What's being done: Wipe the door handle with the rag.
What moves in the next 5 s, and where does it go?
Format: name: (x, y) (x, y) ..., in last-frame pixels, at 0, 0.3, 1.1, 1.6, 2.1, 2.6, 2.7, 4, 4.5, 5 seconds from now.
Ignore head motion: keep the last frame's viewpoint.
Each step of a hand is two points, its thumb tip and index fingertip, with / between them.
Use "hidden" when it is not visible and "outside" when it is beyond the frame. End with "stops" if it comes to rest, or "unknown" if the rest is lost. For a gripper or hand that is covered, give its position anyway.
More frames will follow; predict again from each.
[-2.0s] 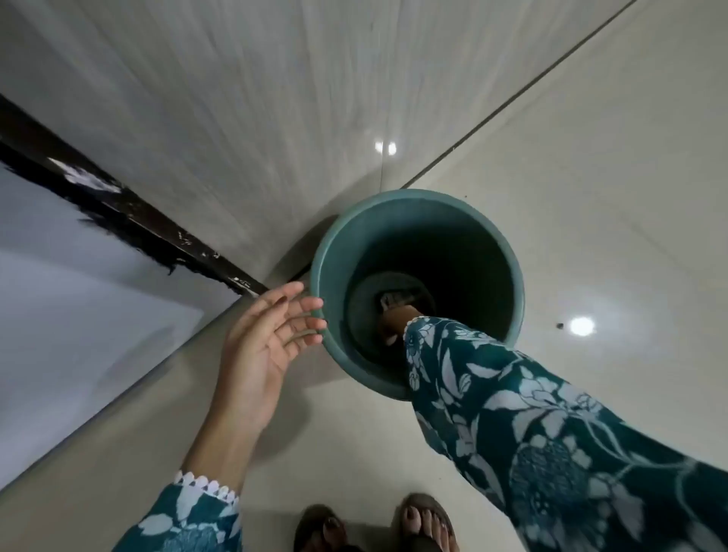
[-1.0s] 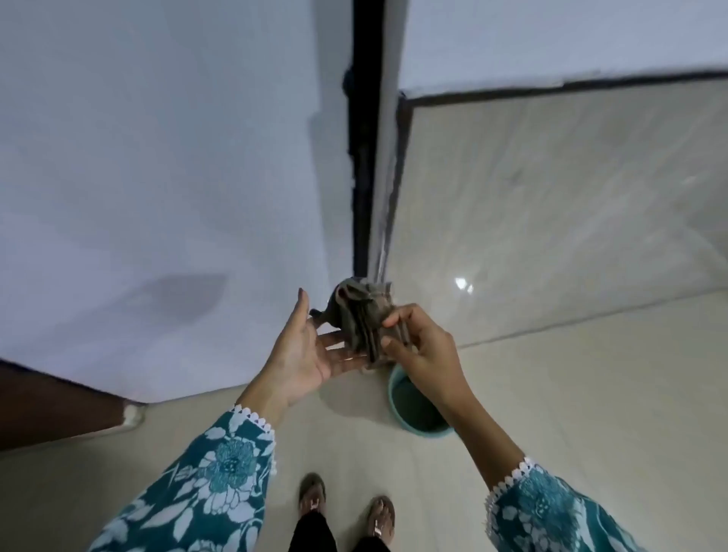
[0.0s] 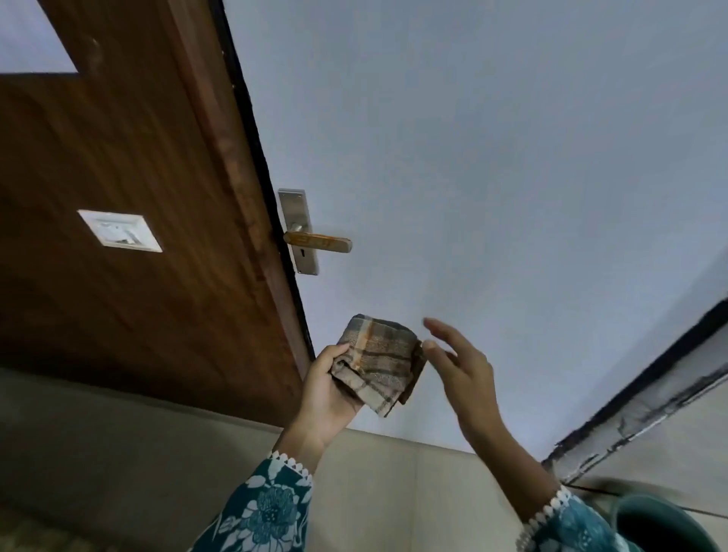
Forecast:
brown plaid rag: (378, 362) (365, 331) (308, 230) (323, 230) (325, 231) (321, 232) (320, 231) (326, 233) (343, 235) (345, 262)
left hand: (353, 347)/(374, 342) (344, 327)/(351, 322) (202, 166)/(198, 139) (237, 150)/(200, 114) (233, 151)/(202, 115) (233, 154)/(203, 119) (233, 158)/(204, 121) stops
right hand: (420, 343)/(416, 322) (370, 331)/(366, 316) (291, 264)/(292, 239) (290, 241)/(298, 231) (293, 237)/(299, 227) (297, 241)/(297, 224) (296, 237)/(296, 223) (290, 233)/(304, 225) (313, 241)/(317, 226) (355, 251)/(354, 244)

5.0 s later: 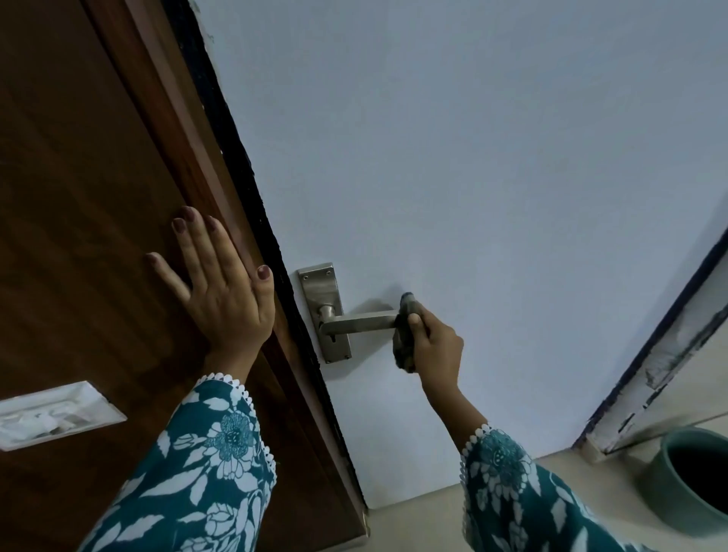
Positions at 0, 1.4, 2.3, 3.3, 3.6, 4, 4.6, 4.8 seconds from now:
brown plaid rag: (405, 332) (323, 358) (318, 359) (357, 305) (340, 316) (343, 316) (332, 318) (367, 318)
right hand: (416, 315)/(404, 307) (357, 341)/(345, 335) (343, 345)/(342, 346) (328, 340)/(322, 323) (320, 334)/(308, 320) (346, 330)/(335, 301) (329, 334)/(325, 307) (371, 329)/(367, 301)

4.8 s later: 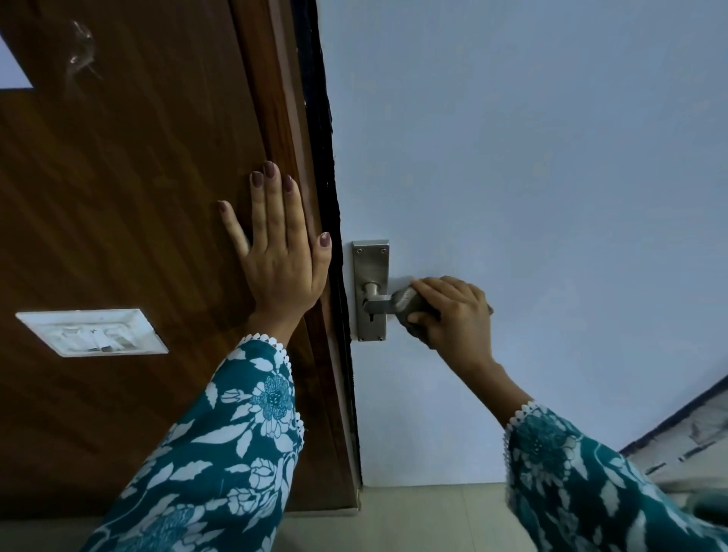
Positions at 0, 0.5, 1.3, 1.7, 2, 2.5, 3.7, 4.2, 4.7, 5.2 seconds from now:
brown plaid rag: (412, 305) (398, 306) (404, 314) (391, 313) (407, 314) (428, 316) (418, 322) (377, 317) (349, 330) (429, 335)
right hand: (414, 317)/(415, 288) (400, 318)/(401, 286) (392, 310)/(393, 285) (371, 315)/(387, 288) (392, 315)/(402, 285) (408, 308)/(415, 285) (441, 307)/(425, 300) (394, 307)/(387, 302) (356, 318)/(359, 315) (433, 322)/(435, 316)

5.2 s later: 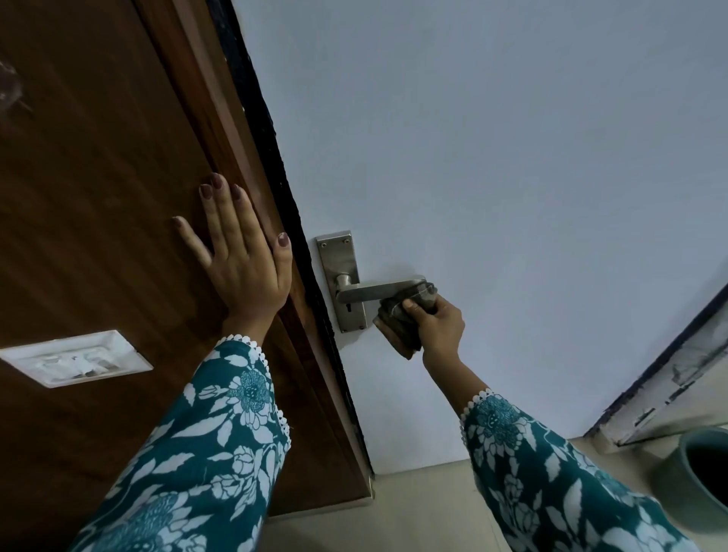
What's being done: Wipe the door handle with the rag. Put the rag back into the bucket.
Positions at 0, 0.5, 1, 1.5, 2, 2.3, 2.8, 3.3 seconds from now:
brown plaid rag: (404, 316) (450, 317) (542, 329) outside outside outside outside (700, 481)
left hand: (274, 227)/(225, 185) (274, 225)/(227, 181) (546, 330)/(532, 311) outside outside outside outside (703, 438)/(704, 434)
right hand: (406, 303)/(408, 298) (452, 295)/(453, 292) (551, 307)/(536, 296) outside outside outside outside (714, 476)/(711, 476)

